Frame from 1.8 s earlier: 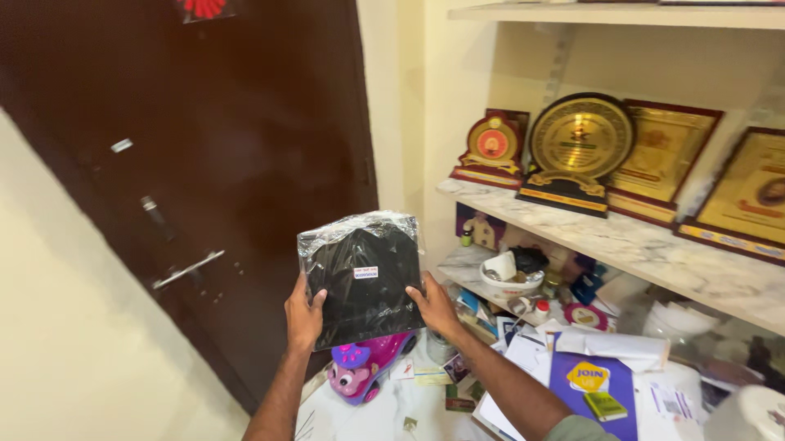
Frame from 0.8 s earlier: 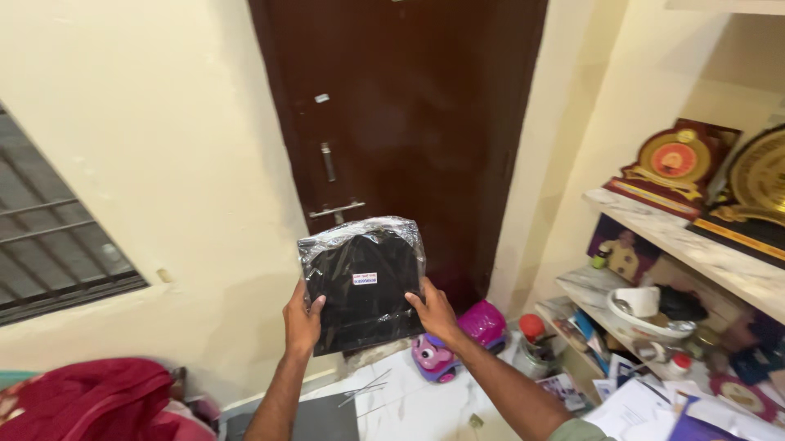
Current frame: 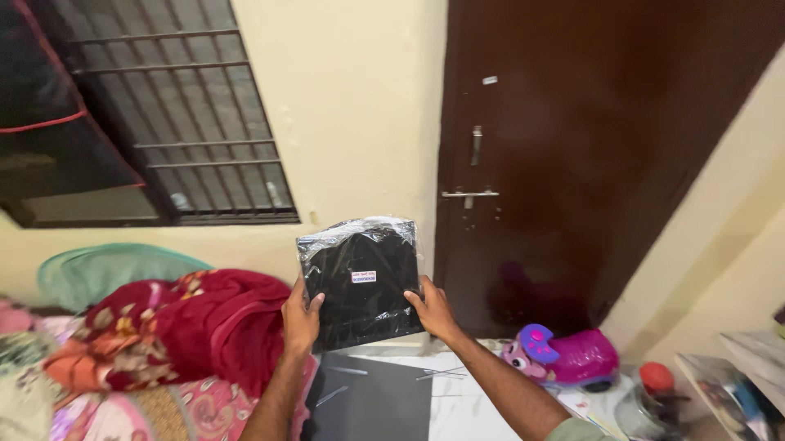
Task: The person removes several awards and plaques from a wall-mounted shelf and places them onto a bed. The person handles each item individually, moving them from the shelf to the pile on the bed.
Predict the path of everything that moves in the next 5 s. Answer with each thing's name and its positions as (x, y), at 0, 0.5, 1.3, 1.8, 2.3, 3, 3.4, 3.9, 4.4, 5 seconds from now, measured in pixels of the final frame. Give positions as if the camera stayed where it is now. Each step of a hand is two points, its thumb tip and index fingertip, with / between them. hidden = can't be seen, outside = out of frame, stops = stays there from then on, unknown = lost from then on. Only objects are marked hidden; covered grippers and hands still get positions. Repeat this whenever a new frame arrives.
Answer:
black plaque wrapped in clear plastic: (361, 283) (286, 325) outside outside outside outside outside outside outside outside
left hand: (321, 297)/(306, 266) (245, 354)/(202, 326) outside outside outside outside outside outside outside outside
right hand: (406, 292)/(415, 281) (338, 312)/(345, 297) outside/(161, 421) outside outside outside outside outside outside outside

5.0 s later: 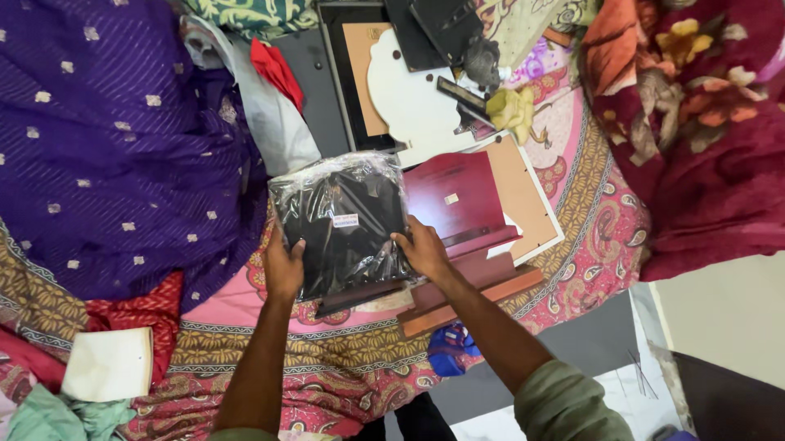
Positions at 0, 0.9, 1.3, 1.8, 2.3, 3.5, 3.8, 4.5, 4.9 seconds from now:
black plaque wrapped in clear plastic: (342, 228) (344, 234) (345, 242) (350, 298) (350, 298) hidden hidden hidden hidden
left hand: (303, 243)/(282, 214) (311, 251)/(285, 225) (308, 257)/(283, 235) (340, 259)/(328, 228) (531, 286)/(522, 250) outside outside outside outside
right hand: (393, 234)/(401, 221) (391, 243)/(397, 222) (393, 251)/(403, 232) (460, 294)/(473, 276) (692, 415)/(692, 386) outside outside outside outside

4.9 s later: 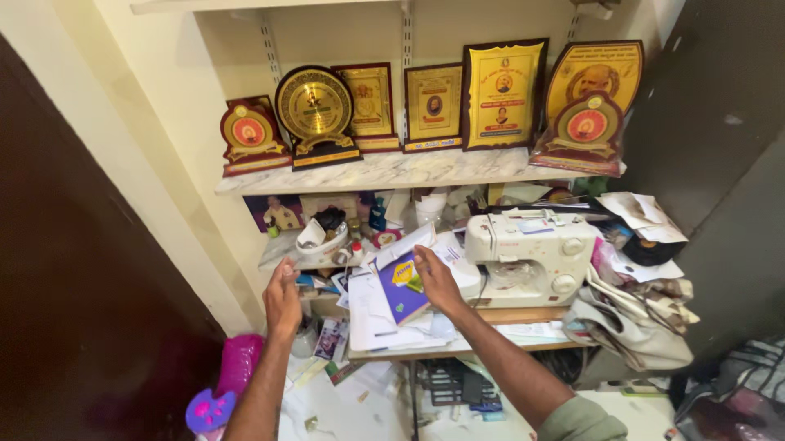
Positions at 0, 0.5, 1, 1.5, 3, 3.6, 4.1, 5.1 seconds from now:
round gold award with dark base: (315, 114) (315, 114) (315, 114) (315, 114) (296, 27) (277, 71) (199, 145) (45, 324)
left hand: (287, 268)/(287, 259) (291, 220)/(294, 216) (287, 176)/(285, 174) (291, 151)/(281, 146) (294, 139)/(297, 148) (244, 171)/(247, 180) (161, 228)/(167, 234) (8, 412)/(19, 420)
right hand: (416, 259)/(418, 248) (394, 218)/(395, 211) (373, 169)/(374, 163) (361, 148)/(367, 139) (345, 139)/(348, 132) (310, 168)/(312, 157) (245, 211)/(240, 199) (131, 334)/(127, 321)

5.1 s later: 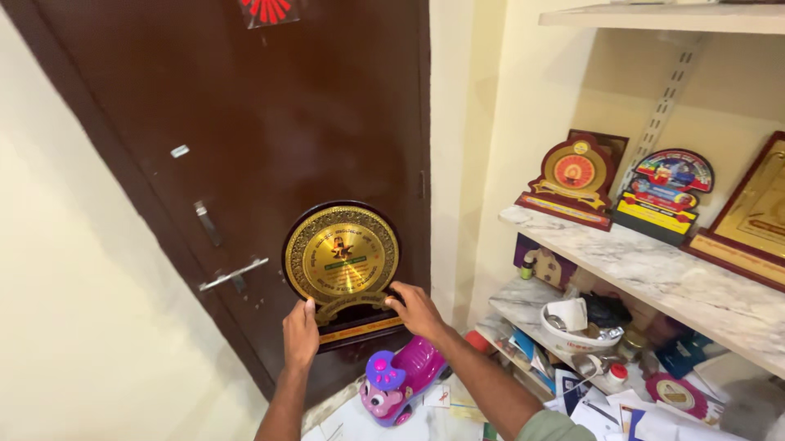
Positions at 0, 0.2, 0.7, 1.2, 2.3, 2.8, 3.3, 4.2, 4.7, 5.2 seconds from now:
round gold award with dark base: (345, 267) (333, 283) (282, 335) (149, 415) outside outside outside hidden hidden hidden
left hand: (309, 299)/(312, 306) (299, 318)/(302, 327) (248, 380)/(252, 393) outside outside outside outside unknown
right hand: (386, 298)/(390, 286) (378, 310)/(381, 298) (335, 351)/(334, 340) (227, 419)/(222, 402) outside outside outside unknown

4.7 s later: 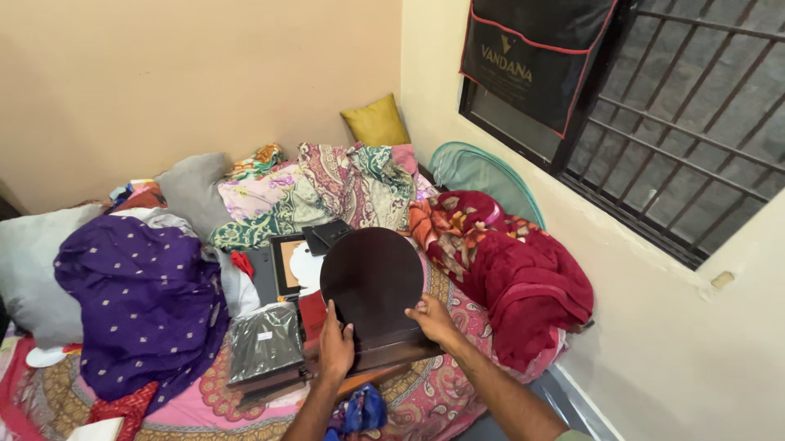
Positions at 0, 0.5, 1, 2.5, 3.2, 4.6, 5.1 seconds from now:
round gold award with dark base: (374, 295) (399, 269) (398, 259) (405, 280) (397, 282) (394, 281) (397, 271)
left hand: (350, 326)/(327, 300) (384, 295)/(361, 275) (384, 282)/(365, 267) (402, 296)/(381, 288) (397, 295)/(377, 295) (398, 298)/(383, 297) (381, 248)/(378, 250)
right hand: (407, 311)/(414, 303) (429, 285)/(435, 278) (428, 274)/(433, 266) (432, 290)/(432, 281) (424, 292)/(423, 283) (415, 286)/(417, 278) (428, 243)/(427, 244)

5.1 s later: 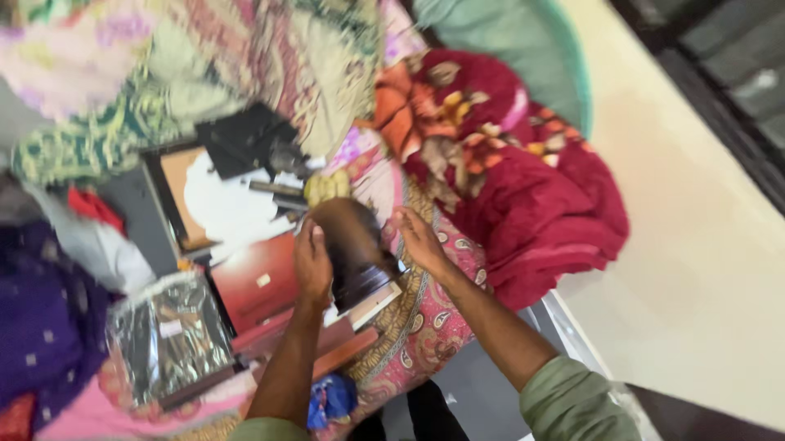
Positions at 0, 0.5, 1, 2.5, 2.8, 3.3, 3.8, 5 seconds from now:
left hand: (316, 231)/(312, 222) (415, 197)/(416, 177) (662, 246)/(648, 220) outside outside outside outside outside
right hand: (399, 220)/(396, 210) (537, 230)/(523, 200) outside outside outside outside outside outside

